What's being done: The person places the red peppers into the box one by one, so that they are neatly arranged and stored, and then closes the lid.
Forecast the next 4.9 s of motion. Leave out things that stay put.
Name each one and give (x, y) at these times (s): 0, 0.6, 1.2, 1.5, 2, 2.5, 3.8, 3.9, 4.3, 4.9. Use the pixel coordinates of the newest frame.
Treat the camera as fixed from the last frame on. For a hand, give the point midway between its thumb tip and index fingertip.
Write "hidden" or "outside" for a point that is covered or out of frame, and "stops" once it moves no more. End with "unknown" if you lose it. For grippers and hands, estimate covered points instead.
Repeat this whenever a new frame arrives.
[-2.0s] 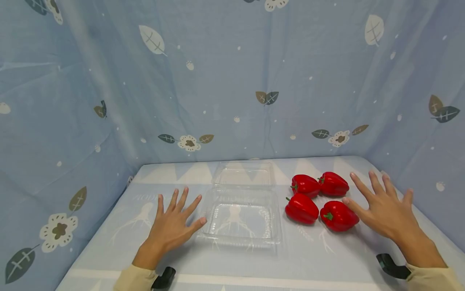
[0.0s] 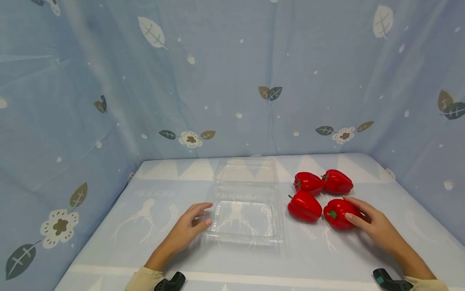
red bell pepper: (342, 213) (342, 212) (343, 207) (338, 204) (330, 193) (315, 179) (282, 182) (280, 183) (276, 184) (269, 184)
right hand: (343, 207) (341, 212) (345, 204) (343, 201) (334, 189) (319, 175) (281, 177) (279, 177) (272, 175) (267, 170)

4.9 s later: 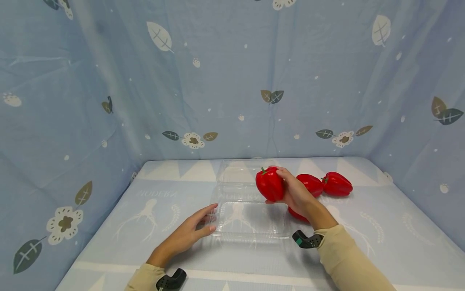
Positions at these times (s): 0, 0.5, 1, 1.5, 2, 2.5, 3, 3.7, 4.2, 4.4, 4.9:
red bell pepper: (271, 184) (263, 185) (254, 191) (248, 196) (243, 197) (239, 200) (237, 201) (234, 203) stops
right hand: (269, 170) (258, 174) (249, 185) (243, 191) (238, 193) (234, 196) (233, 199) (230, 202) (232, 201) stops

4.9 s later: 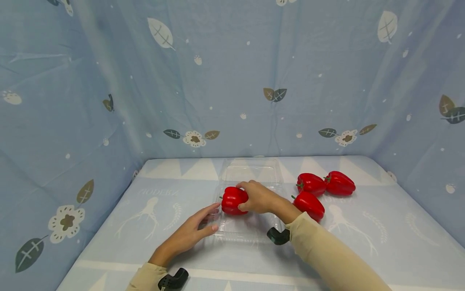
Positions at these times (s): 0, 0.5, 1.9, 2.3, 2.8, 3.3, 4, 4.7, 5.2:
right hand: (235, 199) (235, 197) (291, 187) (307, 184) (316, 187) (313, 193) (310, 201) stops

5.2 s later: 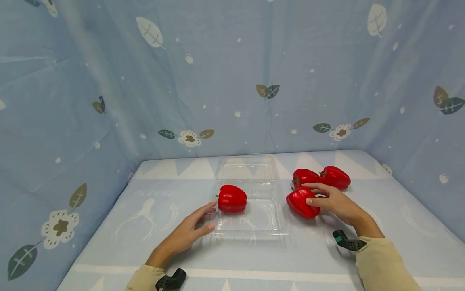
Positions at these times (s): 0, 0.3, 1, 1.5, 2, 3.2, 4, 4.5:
red bell pepper: (303, 203) (303, 199) (298, 193) (297, 193) (294, 193) (282, 185) (271, 185) (269, 186)
right hand: (304, 196) (304, 192) (301, 185) (299, 185) (296, 186) (282, 179) (270, 179) (265, 180)

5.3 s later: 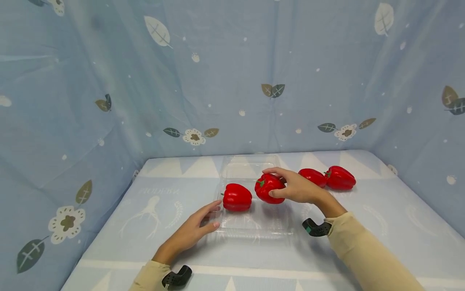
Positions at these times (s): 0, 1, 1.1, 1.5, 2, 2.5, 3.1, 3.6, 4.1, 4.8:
red bell pepper: (270, 188) (267, 194) (267, 194) (265, 195) (266, 196) stops
right hand: (264, 184) (260, 191) (259, 192) (257, 194) (258, 195) (258, 197) (259, 198) (260, 198) (261, 198) (272, 185)

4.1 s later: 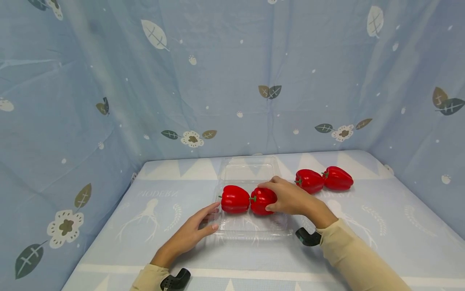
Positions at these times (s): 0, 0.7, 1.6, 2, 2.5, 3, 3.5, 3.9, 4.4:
red bell pepper: (310, 180) (310, 180) (310, 180) (310, 180) (309, 181) (309, 181) (305, 176) (293, 180) (293, 176)
right hand: (259, 200) (270, 186) (309, 173) (308, 177) (304, 182) (304, 183) (304, 175) (303, 175) (297, 177)

